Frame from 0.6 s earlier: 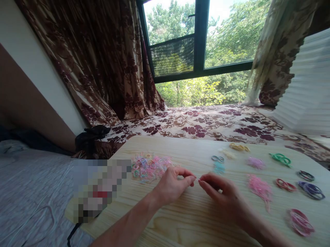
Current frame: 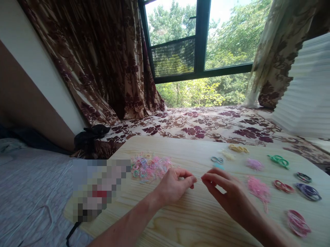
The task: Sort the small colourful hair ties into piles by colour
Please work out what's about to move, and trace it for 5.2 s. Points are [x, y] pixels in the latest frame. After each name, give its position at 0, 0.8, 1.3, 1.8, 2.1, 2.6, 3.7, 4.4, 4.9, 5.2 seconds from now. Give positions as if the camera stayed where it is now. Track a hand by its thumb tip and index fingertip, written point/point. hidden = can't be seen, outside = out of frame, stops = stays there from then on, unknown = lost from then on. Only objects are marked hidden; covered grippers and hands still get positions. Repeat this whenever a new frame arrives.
small pink hair tie: [201, 179] [258, 178] hidden hidden hidden hidden hidden hidden hidden hidden
small pink hair tie: hidden hidden hidden hidden hidden hidden [197, 183] [198, 180] [202, 179] [206, 179]
left hand: [195, 178]/[195, 186] [180, 166]/[183, 168] [169, 159]/[171, 160] [179, 168]/[182, 167] [179, 168]/[182, 171] [179, 166]/[181, 169] [199, 181]/[197, 178] [194, 176]/[194, 177] [198, 179]/[198, 180] [193, 177]/[195, 178]
right hand: [205, 180]/[201, 183] [261, 177]/[257, 183] [237, 173]/[237, 180] [207, 189]/[207, 200] [207, 188]/[207, 199] [207, 188]/[207, 198] [200, 183]/[198, 188] [202, 180]/[203, 189] [207, 177]/[209, 185] [208, 178]/[209, 185]

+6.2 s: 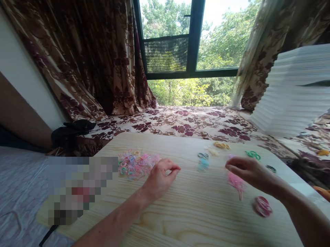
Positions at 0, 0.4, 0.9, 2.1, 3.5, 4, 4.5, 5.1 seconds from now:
small pink hair tie: [225, 167] [237, 174] hidden hidden hidden hidden hidden hidden
small translucent pink hair tie: [180, 169] [180, 170] [182, 171] [187, 174] [237, 169] hidden hidden hidden
left hand: [178, 170]/[182, 171] [177, 170]/[181, 171] [179, 172]/[181, 171] [182, 174]/[183, 175] [170, 165]/[174, 165] [171, 171]/[175, 171] [172, 172]/[174, 175] [177, 174]/[179, 177]
right hand: [225, 166]/[228, 173] [239, 171]/[243, 180] [209, 167]/[209, 174] [191, 174]/[189, 180] [237, 165]/[242, 173] [190, 179]/[192, 188] [189, 179]/[191, 188] [190, 176]/[185, 175]

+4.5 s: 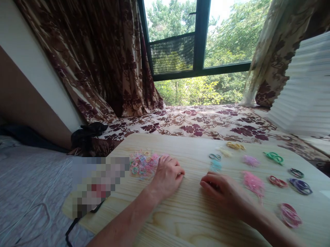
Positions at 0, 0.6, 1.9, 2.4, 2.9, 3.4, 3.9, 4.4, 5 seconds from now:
small pale yellow hair tie: [184, 177] [190, 177] [197, 178] [213, 165] [234, 151] [228, 151] hidden hidden hidden
left hand: [182, 173]/[185, 177] [188, 175]/[190, 179] [195, 177]/[196, 181] [191, 173]/[192, 177] [184, 166]/[186, 171] [175, 159]/[178, 162] [166, 158]/[169, 159] [171, 164]/[176, 165] [166, 162]/[170, 164]
right hand: [201, 181]/[203, 191] [202, 178]/[197, 177] [199, 179]/[197, 180] [216, 165]/[213, 169] [237, 149]/[234, 151] [230, 150]/[227, 152] [208, 165]/[204, 167] [202, 174]/[199, 180] [202, 174]/[199, 179]

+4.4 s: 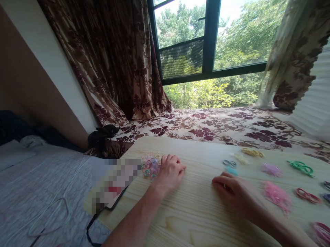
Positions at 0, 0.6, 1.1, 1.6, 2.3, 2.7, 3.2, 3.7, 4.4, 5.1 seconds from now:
small pale yellow hair tie: hidden hidden hidden hidden hidden hidden [200, 173] [202, 178] [207, 182] [212, 183]
left hand: [183, 169]/[187, 170] [178, 167]/[182, 169] [180, 169]/[183, 171] [181, 169]/[184, 170] [184, 170]/[187, 172] [182, 167]/[184, 169] [199, 170]/[198, 169] [207, 177]/[202, 172] [211, 180]/[204, 178] [211, 182]/[210, 185]
right hand: [217, 182]/[212, 187] [216, 182]/[213, 187] [216, 182]/[212, 187] [216, 182]/[213, 187] [216, 182]/[212, 186] [217, 182]/[213, 186] [215, 179]/[210, 181] [208, 181]/[204, 184] [207, 181]/[206, 185] [211, 176]/[212, 186]

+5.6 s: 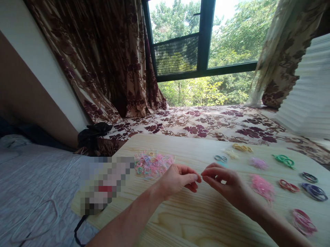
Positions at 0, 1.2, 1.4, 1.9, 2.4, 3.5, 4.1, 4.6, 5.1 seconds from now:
small pale yellow hair tie: [201, 176] [242, 153] hidden hidden hidden hidden hidden hidden hidden
small pale yellow hair tie: hidden hidden [194, 171] [195, 173] [197, 174] [241, 156] hidden hidden hidden
left hand: [202, 177]/[202, 181] [194, 167]/[197, 167] [197, 170]/[197, 166] [198, 177]/[199, 170] [199, 178]/[200, 171] [174, 158]/[177, 160] [167, 156]/[169, 158] [171, 160]/[176, 159] [174, 164]/[178, 164]
right hand: [202, 175]/[201, 180] [245, 153]/[240, 153] [235, 155]/[230, 154] [204, 175]/[198, 172] [202, 177]/[197, 178] [243, 155]/[240, 156] [231, 157]/[227, 157] [206, 177]/[204, 182] [207, 178]/[204, 183]

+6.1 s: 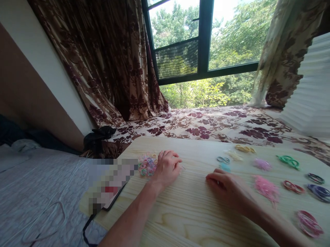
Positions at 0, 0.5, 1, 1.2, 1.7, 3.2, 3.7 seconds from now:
small lilac hair tie: hidden hidden [194, 174] [198, 178] [202, 179] [269, 164] [264, 164]
small light pink hair tie: hidden hidden hidden hidden [196, 181] [187, 182] [187, 182]
left hand: [177, 164]/[184, 164] [180, 167]/[182, 170] [191, 172]/[193, 174] [197, 179]/[198, 178] [195, 179]/[197, 177] [185, 168]/[188, 170] [178, 165]/[181, 168]
right hand: [209, 178]/[207, 185] [209, 178]/[206, 183] [207, 177]/[202, 179] [205, 177]/[200, 177] [205, 178]/[205, 186] [272, 161]/[269, 164] [264, 153]/[259, 157]

